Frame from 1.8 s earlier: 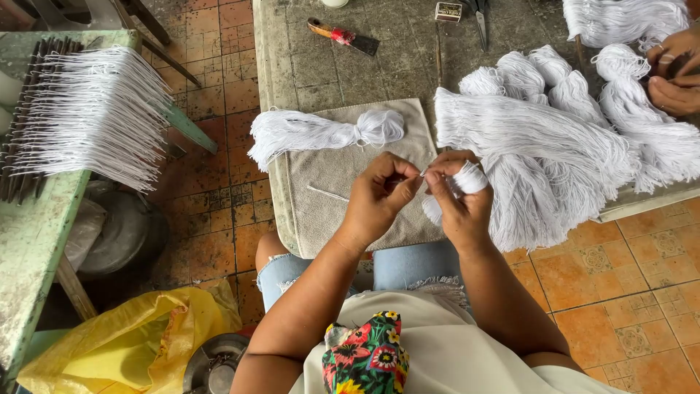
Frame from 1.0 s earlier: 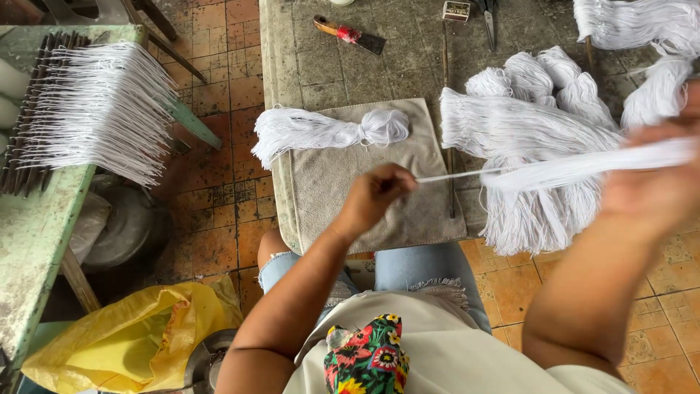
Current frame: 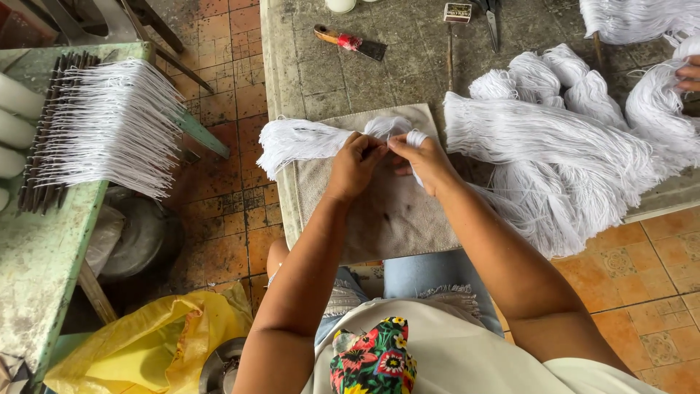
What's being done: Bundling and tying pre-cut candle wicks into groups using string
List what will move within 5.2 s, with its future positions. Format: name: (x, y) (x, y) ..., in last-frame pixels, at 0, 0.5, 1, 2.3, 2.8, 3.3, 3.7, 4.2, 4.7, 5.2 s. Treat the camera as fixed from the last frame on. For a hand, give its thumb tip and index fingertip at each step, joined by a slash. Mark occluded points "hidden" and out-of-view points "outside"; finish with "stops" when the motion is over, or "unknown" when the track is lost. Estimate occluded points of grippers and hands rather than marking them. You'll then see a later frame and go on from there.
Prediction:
loose bunch of white wicks: (417, 143) (426, 158) (658, 120) (529, 208) (534, 211) (582, 206) (451, 205) (434, 212) (443, 200) (450, 202)
single white wick string: hidden (396, 132) hidden (428, 200) (434, 199) (454, 168) (333, 219) (345, 216) (375, 208) (411, 192)
left hand: (384, 148)/(382, 148) (359, 133)/(354, 121) (360, 131)/(359, 119) (344, 189)/(336, 190) (346, 198)/(342, 198) (311, 191)/(307, 185) (409, 200)/(416, 178) (407, 201)/(406, 198) (398, 190)/(398, 185) (407, 196)/(404, 194)
right hand: (388, 141)/(390, 141) (411, 122)/(406, 123) (626, 78)/(628, 72) (551, 165)/(552, 167) (555, 165)/(560, 164) (617, 154)/(629, 158) (402, 206)/(414, 170) (423, 188)/(416, 191) (413, 198)/(413, 199) (418, 194)/(418, 193)

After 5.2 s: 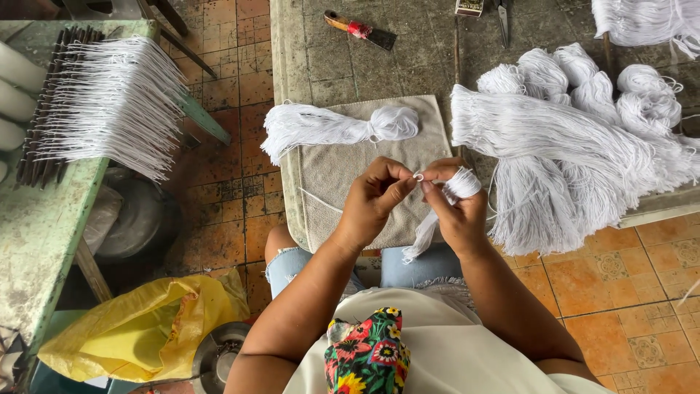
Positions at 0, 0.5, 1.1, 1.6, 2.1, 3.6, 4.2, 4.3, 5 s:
loose bunch of white wicks: (457, 188) (448, 193) (481, 197) (693, 155) (434, 146) (445, 157) (654, 184) (670, 148) (604, 78)
single white wick string: (418, 177) (414, 183) (430, 208) hidden hidden hidden hidden hidden hidden
single white wick string: hidden hidden hidden hidden hidden (415, 122) (475, 168) (476, 163) (599, 38)
left hand: (413, 181)/(410, 179) (416, 183)/(415, 178) (423, 214)/(423, 216) (391, 138)/(387, 139) (402, 129)/(397, 125) (382, 109)/(390, 107) (386, 117)/(395, 117) (386, 115)/(394, 116) (390, 112)/(398, 111)
right hand: (425, 179)/(425, 178) (441, 194)/(429, 166) (546, 148)/(542, 113) (649, 123)/outside (400, 147)/(407, 122) (430, 120)/(428, 121) (692, 132)/(697, 138) (691, 74)/outside (628, 6)/(634, 8)

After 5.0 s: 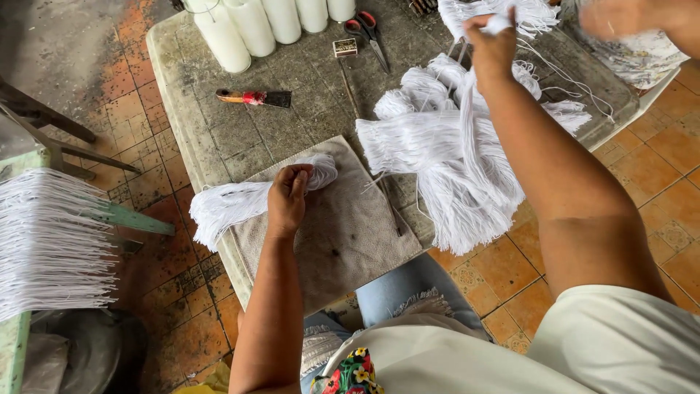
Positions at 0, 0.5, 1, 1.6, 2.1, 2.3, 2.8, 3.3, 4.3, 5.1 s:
loose bunch of white wicks: (472, 82) (480, 91) (358, 184) (440, 201) (459, 203) (459, 206) (458, 204) (457, 208) (360, 252) (357, 269)
single white wick string: (454, 53) (403, 104) (317, 191) (361, 197) (369, 214) (366, 218) (370, 203) (373, 214) (264, 267) (261, 261)
left hand: (303, 173)/(310, 169) (303, 174)/(307, 168) (324, 197)/(325, 178) (277, 242)/(280, 249) (255, 248)/(251, 247) (283, 245)/(280, 245) (279, 239)/(277, 239) (289, 237)/(285, 237) (334, 260)/(339, 237) (332, 264)/(337, 267)
right hand: (464, 22)/(469, 23) (479, 31)/(487, 30) (326, 187)/(326, 178) (451, 159)/(450, 157) (469, 158)/(472, 163) (468, 161)/(469, 165) (480, 155)/(480, 158) (474, 160)/(474, 161) (327, 255)/(327, 259) (334, 254)/(335, 253)

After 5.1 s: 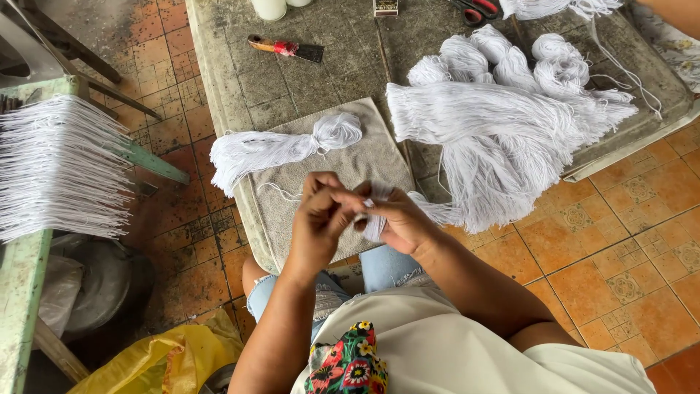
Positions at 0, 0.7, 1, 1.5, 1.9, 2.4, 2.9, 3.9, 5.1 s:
loose bunch of white wicks: (377, 219) (402, 185) (405, 185) (383, 217) (444, 182) (459, 111) (369, 140) (484, 110) (487, 153)
single white wick string: (287, 194) (363, 196) (362, 192) (367, 207) (389, 209) hidden hidden hidden hidden
left hand: (358, 204)/(362, 207) (356, 199)/(357, 199) (360, 197)/(358, 193) (365, 195)/(365, 193) (381, 220)/(381, 222) (340, 148)/(334, 145) (330, 138)/(330, 139) (327, 135)/(327, 126) (283, 219)/(275, 213)
right hand: (357, 200)/(357, 201) (365, 190)/(369, 185) (372, 188)/(372, 189) (357, 272)/(343, 249) (495, 121)/(490, 101) (407, 111)/(426, 89) (345, 134)/(343, 132) (444, 125)/(447, 119) (467, 149)/(466, 150)

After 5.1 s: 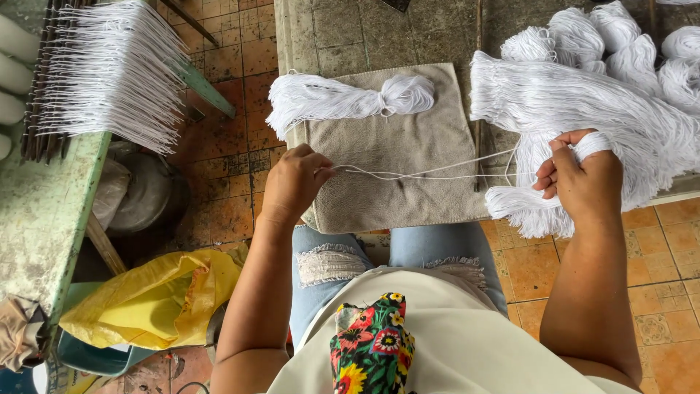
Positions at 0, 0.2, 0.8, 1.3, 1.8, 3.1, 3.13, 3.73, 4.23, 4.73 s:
loose bunch of white wicks: (580, 153) (577, 154) (614, 184) (472, 173) (452, 192) (474, 182) (477, 182) (512, 183) outside (451, 110)
single white wick string: (437, 173) (438, 174) (458, 151) (358, 164) (347, 163) (443, 172) (444, 174) (462, 199) hidden hidden
left hand: (335, 173)/(328, 165) (340, 168)/(331, 169) (316, 158)/(314, 156) (438, 171)/(454, 152) (436, 186)/(438, 180) (428, 176)/(430, 174) (429, 174)/(431, 173) (449, 213)/(451, 214) (405, 107)/(400, 112) (407, 109)/(403, 106)
right hand: (557, 144)/(555, 145) (552, 145)/(552, 145) (634, 157)/(627, 153) (425, 170)/(430, 169) (437, 169)/(433, 181) (478, 165)/(472, 177) (475, 171)/(468, 182) (528, 154)/(538, 96) (667, 89)/(677, 70) (425, 107)/(423, 94)

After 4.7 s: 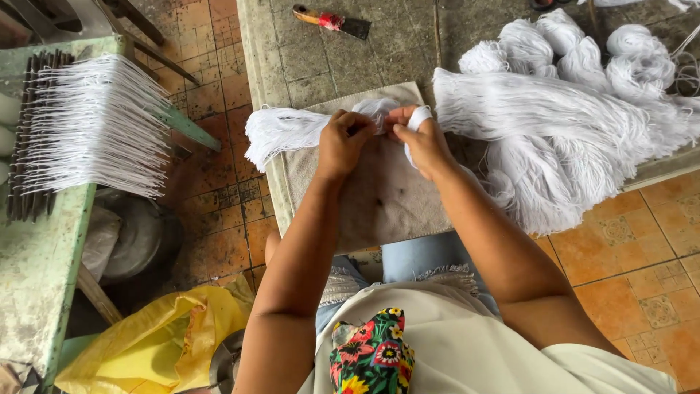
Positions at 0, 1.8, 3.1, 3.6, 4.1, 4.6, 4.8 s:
loose bunch of white wicks: (417, 126) (639, 151) (577, 169) (576, 170) (580, 203) (457, 200) (462, 192)
single white wick string: hidden hidden (423, 180) (427, 183) (445, 156) (333, 197) (332, 197)
left hand: (375, 130)/(371, 127) (361, 114)/(362, 110) (319, 173)/(315, 167) (343, 187)/(339, 184) (320, 178)/(316, 174) (420, 187)/(425, 171) (407, 192)/(407, 186)
right hand: (392, 126)/(388, 114) (636, 107)/(653, 84) (548, 159)/(543, 166) (543, 160)/(537, 167) (648, 141)/(648, 156) (406, 187)/(417, 158) (413, 186)/(427, 151)

